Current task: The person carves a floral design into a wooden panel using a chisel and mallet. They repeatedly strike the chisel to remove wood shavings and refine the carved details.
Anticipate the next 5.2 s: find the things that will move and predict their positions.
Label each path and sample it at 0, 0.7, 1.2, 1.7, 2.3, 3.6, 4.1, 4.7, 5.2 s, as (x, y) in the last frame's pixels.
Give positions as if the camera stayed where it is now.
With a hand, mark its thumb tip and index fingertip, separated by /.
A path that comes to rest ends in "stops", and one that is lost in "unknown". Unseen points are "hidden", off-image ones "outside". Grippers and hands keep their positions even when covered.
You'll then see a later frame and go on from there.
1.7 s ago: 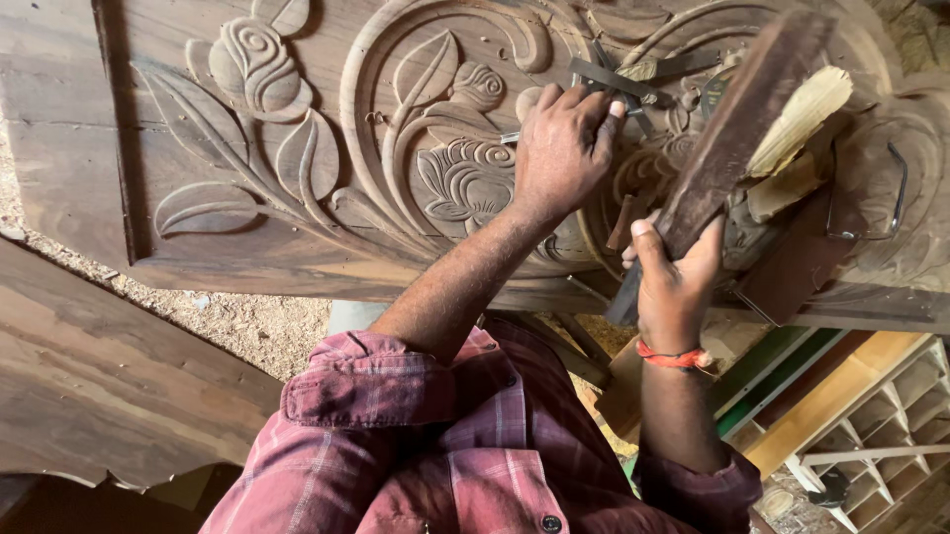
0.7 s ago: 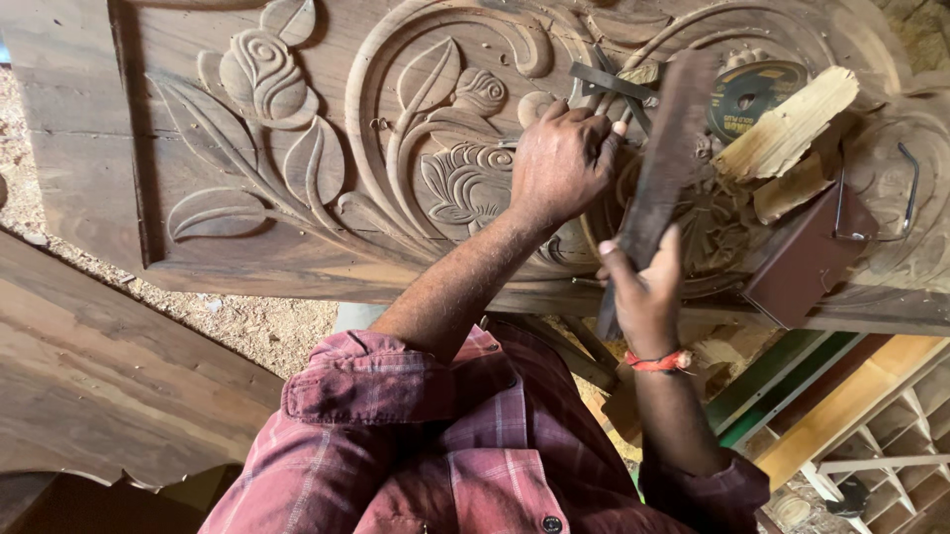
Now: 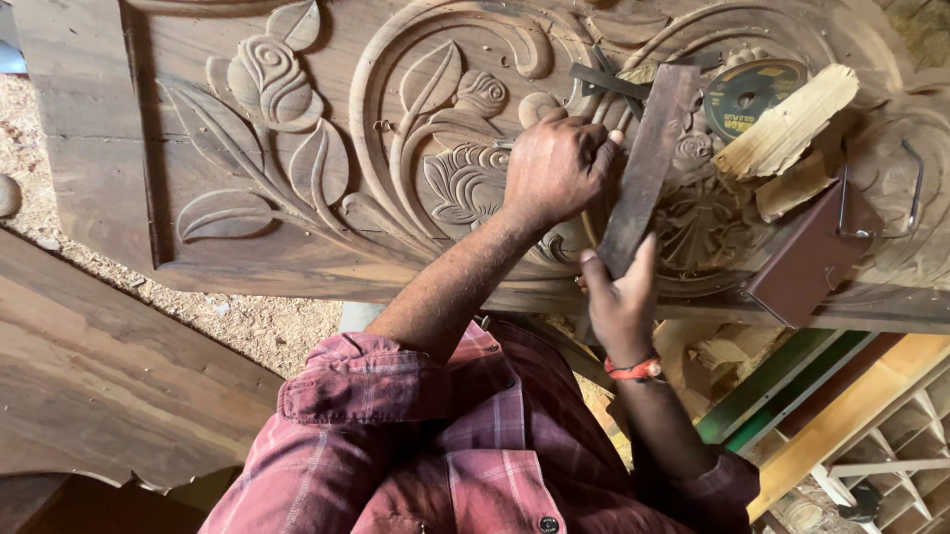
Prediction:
dark wooden bar mallet: (641, 185) (635, 189) (670, 192) (693, 206) (670, 198) (619, 200) (669, 204) (616, 197) (670, 209)
left hand: (616, 138)/(593, 152) (615, 134)/(589, 155) (613, 139)/(587, 159) (611, 141)/(588, 161) (612, 152)/(582, 171) (609, 158)/(582, 172) (602, 154)/(578, 162) (597, 153)/(572, 166) (597, 147)/(578, 152)
right hand: (589, 252)/(635, 222) (588, 248)/(619, 220) (593, 251)/(631, 229) (608, 253)/(676, 226) (589, 257)/(646, 225) (568, 263)/(624, 228) (597, 257)/(656, 231) (572, 260)/(624, 219) (597, 256)/(657, 232)

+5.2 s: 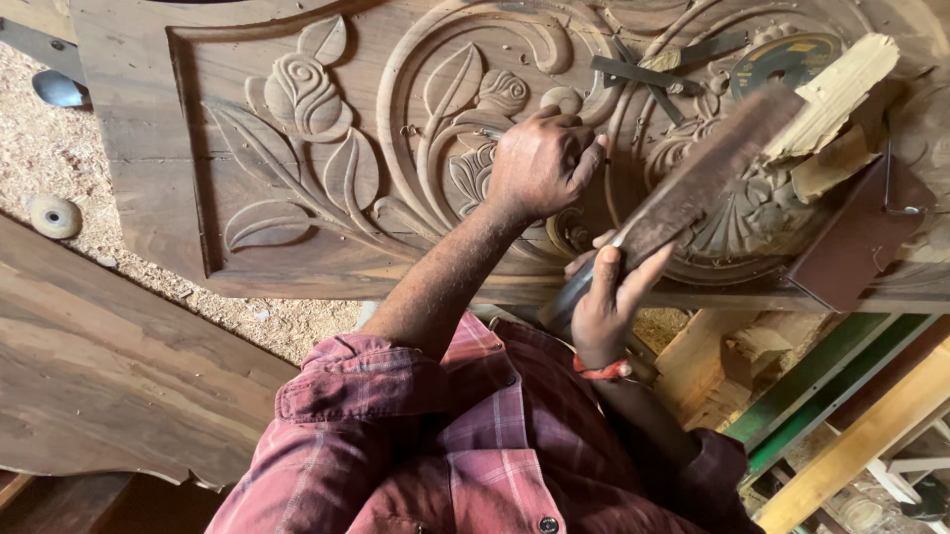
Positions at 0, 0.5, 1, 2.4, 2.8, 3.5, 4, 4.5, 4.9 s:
dark wooden bar mallet: (681, 197) (616, 181) (654, 183) (648, 166) (667, 159) (658, 131) (628, 132) (676, 127) (775, 190)
thin metal chisel: (499, 133) (490, 132) (488, 130) (473, 129) (471, 130) (465, 130) (461, 131) (219, 195) outside
left hand: (600, 138)/(584, 144) (595, 132)/(581, 140) (595, 125)/(572, 143) (582, 103)/(562, 119) (576, 94)/(558, 110) (565, 76)/(550, 94) (550, 61)/(542, 85) (451, 63)/(468, 71) (16, 165)/(5, 194)
right hand: (606, 250)/(670, 222) (577, 242)/(639, 207) (576, 244)/(615, 213) (581, 231)/(611, 200) (593, 227)/(625, 198) (592, 219)/(624, 177) (586, 219)/(608, 178) (632, 218)/(654, 182) (725, 256)/(737, 235)

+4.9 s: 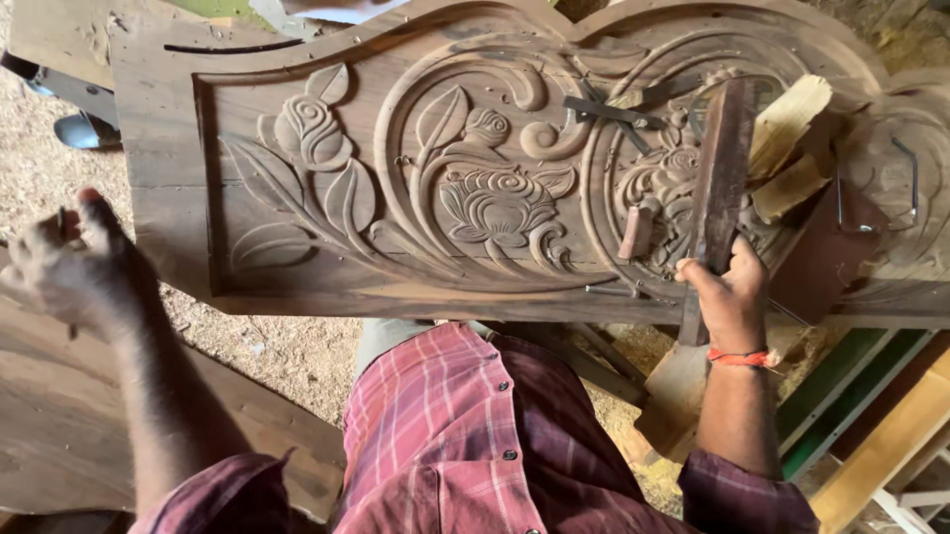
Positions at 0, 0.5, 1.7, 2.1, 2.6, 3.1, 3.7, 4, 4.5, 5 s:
dark wooden bar mallet: (718, 200) (770, 176) (646, 235) (619, 237) (608, 237) (608, 239) (604, 237) (661, 229) (724, 221) (708, 210)
thin metal chisel: (67, 267) hidden (403, 262) (413, 261) (425, 260) (401, 99) (440, 120) (409, 130) (362, 146) (320, 160)
pale split wood piece: (785, 126) (785, 126) (785, 126) (785, 126) (785, 126) (785, 126) (785, 126) (785, 126) (785, 126) (788, 106)
left hand: (96, 194)/(80, 219) (121, 230)/(136, 262) (485, 274)/(483, 256) (516, 264)/(512, 248) (430, 275)/(428, 264) (419, 136)/(412, 127) (444, 142)/(432, 137) (431, 192)/(438, 166) (375, 175)/(360, 181) (306, 184)/(299, 164)
right hand: (687, 259)/(694, 241) (724, 254)/(738, 230) (624, 295)/(628, 276) (602, 290)/(604, 274) (598, 294)/(605, 275) (591, 290)/(606, 275) (589, 291)/(606, 281) (646, 282)/(677, 260) (716, 268)/(752, 240) (766, 123)/(778, 110)

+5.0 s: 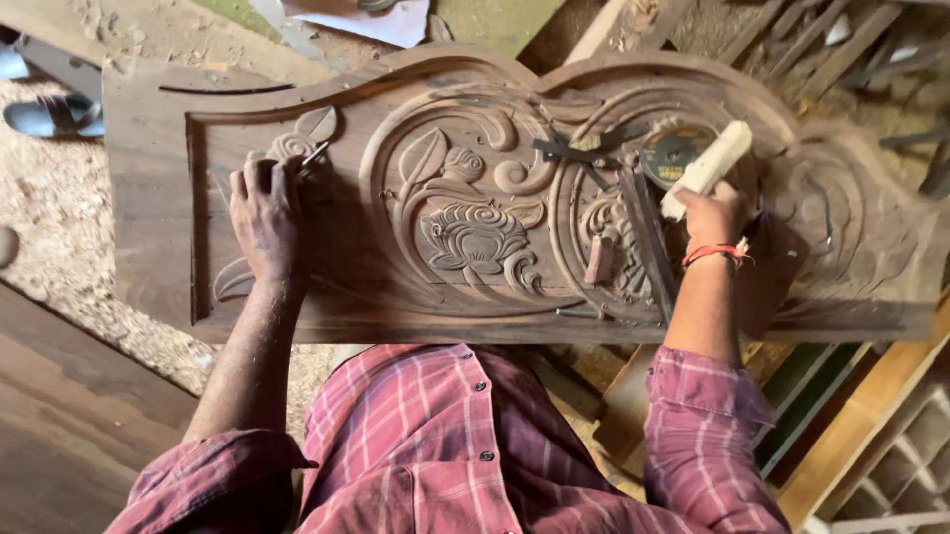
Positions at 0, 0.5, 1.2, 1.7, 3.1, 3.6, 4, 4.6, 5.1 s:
thin metal chisel: (309, 159) (315, 161) (304, 159) (312, 165) (316, 159) (308, 171) stops
pale split wood piece: (708, 168) (487, 242) (376, 247) (402, 112) (678, 198) stops
small folded reddish sandpaper: (598, 260) hidden hidden hidden (563, 259) (442, 195) (441, 206) (400, 201) (395, 195)
left hand: (291, 179)/(287, 160) (287, 194)/(292, 151) (288, 191)/(288, 152) (288, 193)/(284, 155) (288, 189)/(293, 168) (287, 199)/(285, 182) (289, 209)/(290, 194) stops
right hand: (691, 182)/(700, 172) (523, 262)/(521, 233) (447, 228)/(450, 222) (412, 122)/(427, 122) (566, 261)/(580, 257) (452, 203)/(455, 193) (453, 209)/(460, 202) (415, 199)/(420, 195) (418, 199)/(421, 192)

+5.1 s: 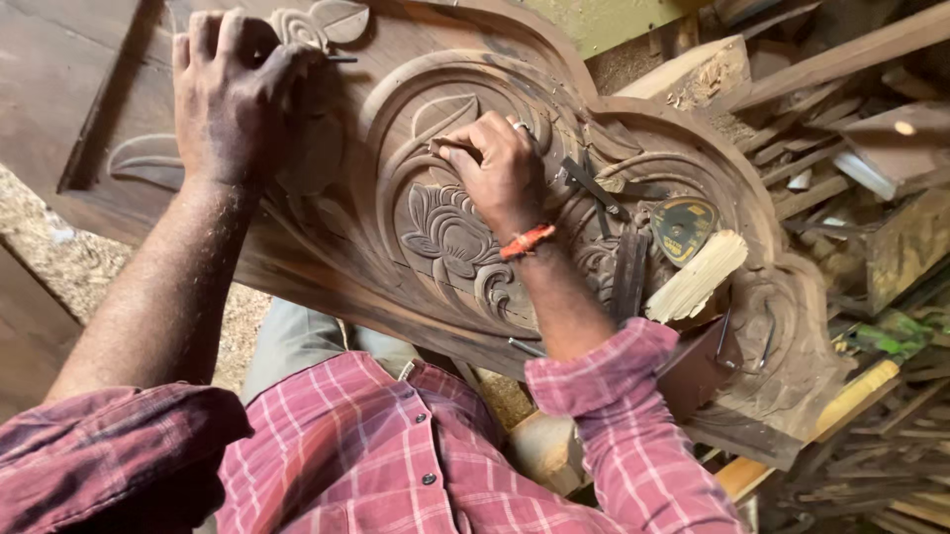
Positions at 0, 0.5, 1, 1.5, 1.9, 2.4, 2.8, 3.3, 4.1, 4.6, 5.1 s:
thin metal chisel: (332, 59) (323, 56) (328, 57) (336, 62) (335, 61) (338, 62) (337, 57) (334, 48) (331, 34) stops
small folded reddish sandpaper: (450, 145) (471, 147) (492, 161) (471, 146) (475, 150) (441, 166) (433, 163) (438, 160) (448, 154) (473, 134) (489, 161)
left hand: (288, 82)/(295, 64) (284, 80)/(286, 59) (291, 86)/(294, 64) (289, 90)/(294, 66) (293, 82)/(296, 57) (297, 80)/(296, 60) (295, 83)/(299, 58) (291, 81)/(293, 47) (286, 50)/(288, 32) (293, 60)/(282, 40) (293, 56)/(287, 33)
right hand: (454, 158)/(463, 153) (462, 152)/(473, 146) (485, 166)/(492, 164) (474, 157)/(484, 154) (474, 157)/(487, 155) (446, 177)/(457, 172) (438, 176)/(444, 167) (430, 175)/(440, 174) (445, 165)/(459, 167) (468, 150)/(484, 152) (478, 160)/(493, 160)

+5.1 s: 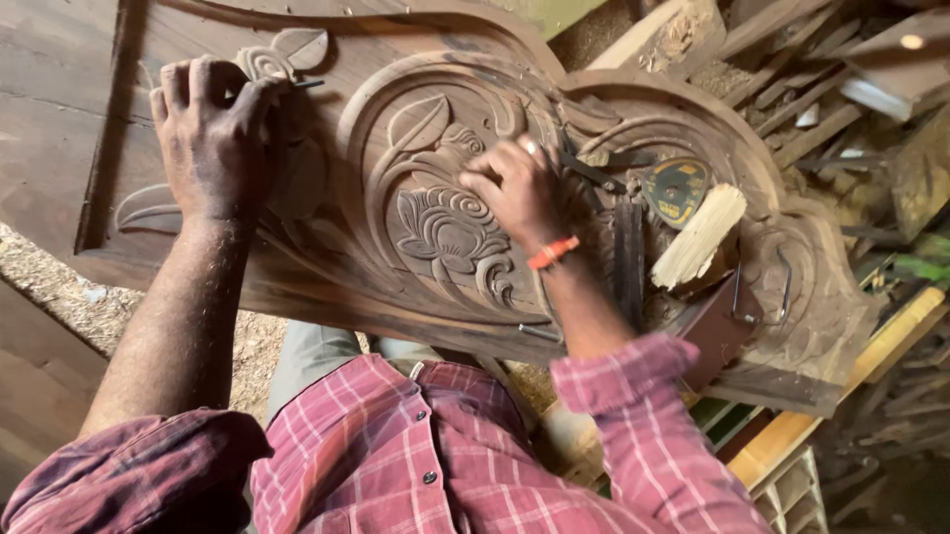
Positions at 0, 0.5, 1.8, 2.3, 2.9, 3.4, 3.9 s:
thin metal chisel: (301, 83) (309, 84) (308, 80) (312, 72) (310, 68) (318, 67) (327, 66)
small folded reddish sandpaper: (472, 172) (483, 173) (451, 159) (423, 151) (427, 152) (449, 146) (425, 234)
left hand: (276, 115)/(267, 97) (263, 119)/(264, 100) (268, 108)/(271, 87) (275, 93)/(270, 73) (264, 101)/(274, 72) (280, 92)/(280, 60) (284, 86)/(287, 56)
right hand: (462, 173)/(476, 170) (458, 175)/(478, 177) (442, 171)/(467, 168) (420, 162)/(442, 151) (408, 169)/(432, 160) (442, 149)/(458, 145) (423, 248)/(426, 242)

